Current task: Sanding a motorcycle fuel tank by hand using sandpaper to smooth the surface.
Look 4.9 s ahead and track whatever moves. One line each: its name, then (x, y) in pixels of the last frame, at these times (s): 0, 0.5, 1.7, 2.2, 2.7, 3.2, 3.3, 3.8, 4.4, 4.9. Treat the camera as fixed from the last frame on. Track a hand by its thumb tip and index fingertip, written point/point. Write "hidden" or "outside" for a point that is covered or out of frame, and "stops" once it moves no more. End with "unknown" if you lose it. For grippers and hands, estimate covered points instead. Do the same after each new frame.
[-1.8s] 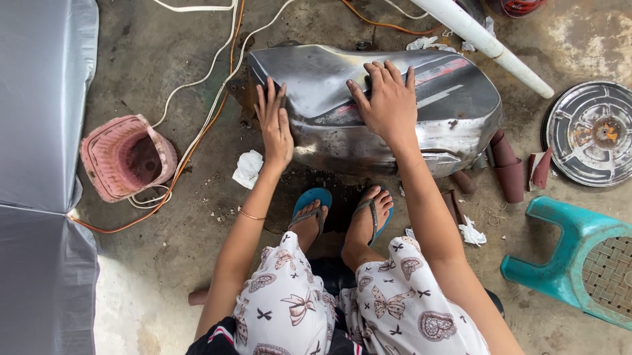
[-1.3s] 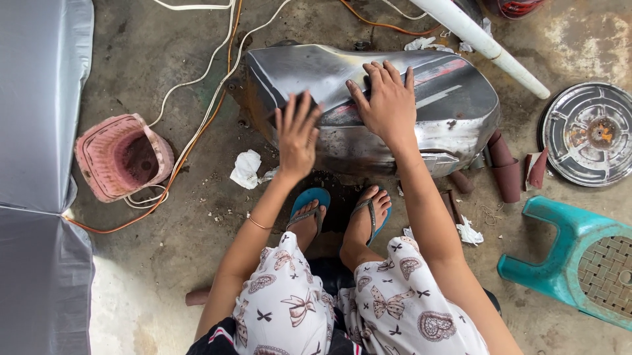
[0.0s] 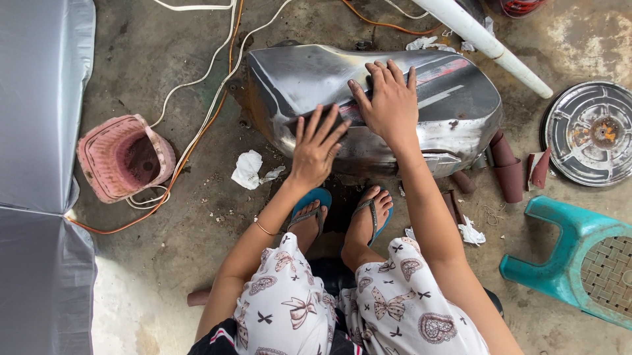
dark sandpaper piece: (315, 123) (283, 106) (273, 106) (298, 119) (308, 121) (278, 106) (296, 117) (279, 103) (296, 114) (317, 128)
left hand: (340, 143)/(348, 120) (291, 120)/(293, 91) (279, 116)/(279, 90) (321, 136)/(321, 111) (332, 143)/(335, 119) (289, 120)/(288, 93) (318, 133)/(317, 106) (285, 115)/(282, 88) (313, 128)/(310, 102) (340, 149)/(345, 124)

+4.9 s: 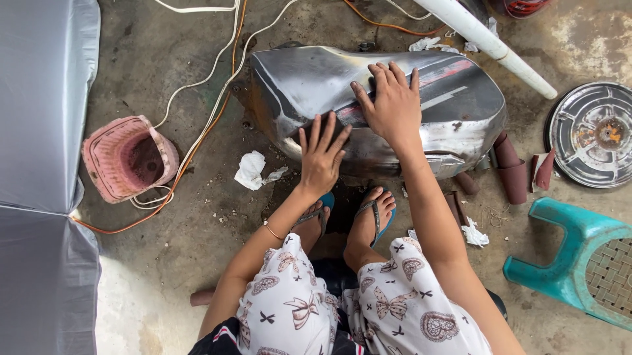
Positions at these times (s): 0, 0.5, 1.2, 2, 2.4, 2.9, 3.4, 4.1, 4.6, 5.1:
dark sandpaper piece: (321, 130) (284, 109) (280, 106) (294, 113) (284, 104) (313, 120) (300, 117) (296, 117) (272, 104) (282, 116)
left hand: (344, 151)/(349, 126) (294, 123)/(292, 95) (290, 120)/(288, 92) (310, 127)/(308, 101) (294, 118)/(294, 91) (336, 142)/(341, 118) (321, 131)/(320, 106) (314, 129)/(313, 105) (274, 113)/(272, 88) (293, 131)/(288, 105)

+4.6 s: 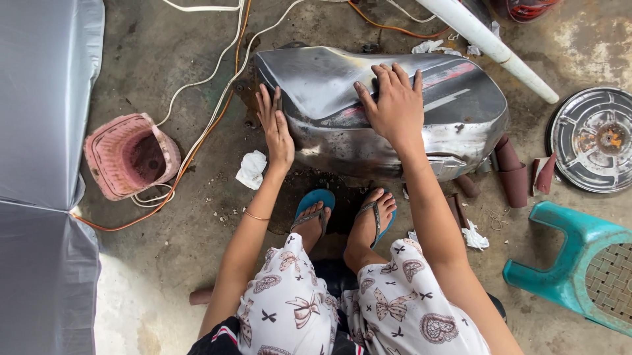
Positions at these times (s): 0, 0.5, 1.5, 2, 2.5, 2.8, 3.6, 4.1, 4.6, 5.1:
dark sandpaper piece: (275, 104) (286, 116) (312, 125) (287, 101) (302, 107) (301, 107) (327, 127) (286, 101) (306, 115) (324, 125)
left hand: (278, 113)/(276, 87) (296, 131)/(292, 105) (335, 134)/(335, 119) (295, 112)/(295, 87) (319, 122)/(317, 97) (319, 122)/(316, 98) (351, 144)/(355, 121) (295, 112)/(295, 87) (329, 129)/(327, 104) (350, 143)/(353, 119)

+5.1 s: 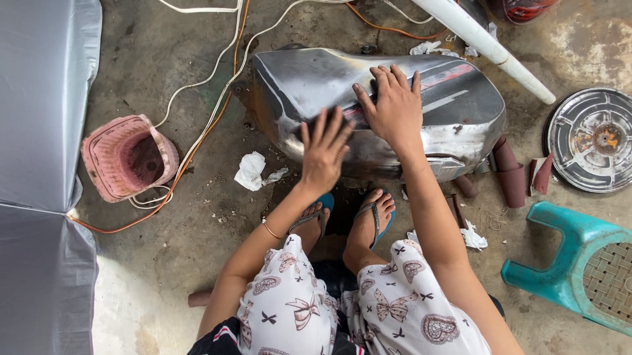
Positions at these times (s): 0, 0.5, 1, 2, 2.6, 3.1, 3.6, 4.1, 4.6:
dark sandpaper piece: (323, 126) (281, 101) (300, 107) (297, 107) (278, 98) (317, 123) (307, 115) (286, 98) (325, 128)
left hand: (349, 145)/(351, 121) (289, 111)/(288, 86) (319, 124)/(320, 97) (312, 121)/(312, 95) (284, 110)/(286, 84) (344, 141)/(350, 116) (332, 132)/(335, 106) (299, 111)/(299, 83) (352, 148)/(359, 123)

